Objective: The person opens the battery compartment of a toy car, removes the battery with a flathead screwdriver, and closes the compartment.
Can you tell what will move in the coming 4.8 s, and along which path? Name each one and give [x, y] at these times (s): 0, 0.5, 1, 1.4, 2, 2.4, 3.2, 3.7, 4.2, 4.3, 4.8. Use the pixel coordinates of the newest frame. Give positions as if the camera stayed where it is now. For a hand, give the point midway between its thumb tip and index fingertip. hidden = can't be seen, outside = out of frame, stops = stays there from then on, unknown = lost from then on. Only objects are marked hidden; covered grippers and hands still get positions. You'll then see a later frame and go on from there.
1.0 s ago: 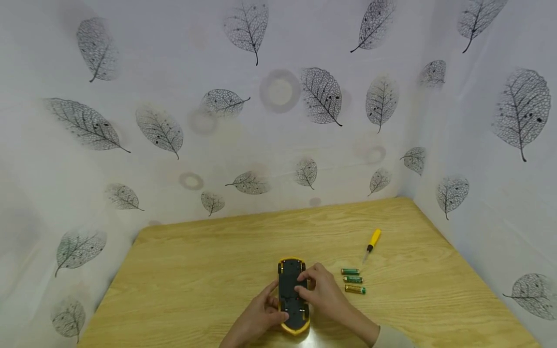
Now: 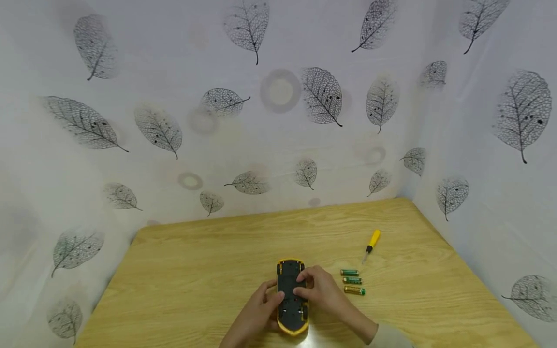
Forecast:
left hand: [281, 289] [281, 286] [281, 286] [281, 287] [281, 286] [280, 286] [280, 286] [278, 289] [280, 287] [282, 291] [285, 300]
right hand: [295, 289] [295, 289] [296, 289] [296, 290] [298, 286] [306, 268] [299, 263] [300, 264] [301, 266] stops

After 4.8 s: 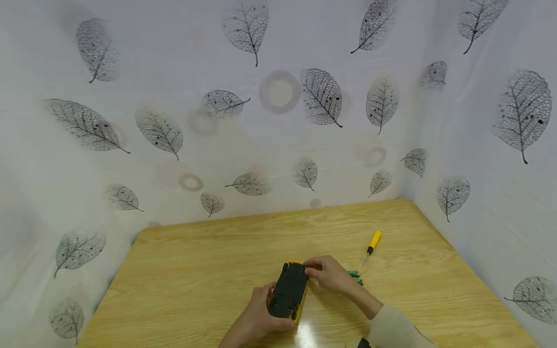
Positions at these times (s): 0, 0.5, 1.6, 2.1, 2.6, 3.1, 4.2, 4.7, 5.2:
yellow toy car: [289, 293] [288, 290] [287, 288] [288, 287] [288, 286] [290, 286] [289, 281] [288, 277] [288, 270]
left hand: [285, 301] [277, 301] [265, 296] [261, 290] [262, 287] [264, 288] [262, 282] [261, 277] [261, 270]
right hand: [304, 269] [308, 274] [317, 288] [318, 294] [317, 292] [318, 293] [316, 282] [315, 276] [314, 268]

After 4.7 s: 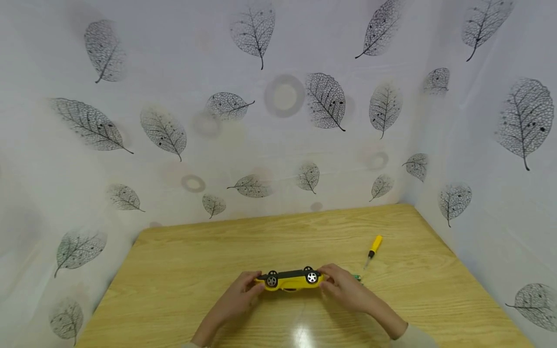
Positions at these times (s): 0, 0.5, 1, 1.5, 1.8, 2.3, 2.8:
yellow toy car: [290, 279] [290, 273] [289, 270] [289, 268] [288, 266] stops
left hand: [263, 279] [262, 272] [260, 270] [259, 268] stops
right hand: [317, 279] [316, 271] [317, 272] [315, 266] [313, 261] stops

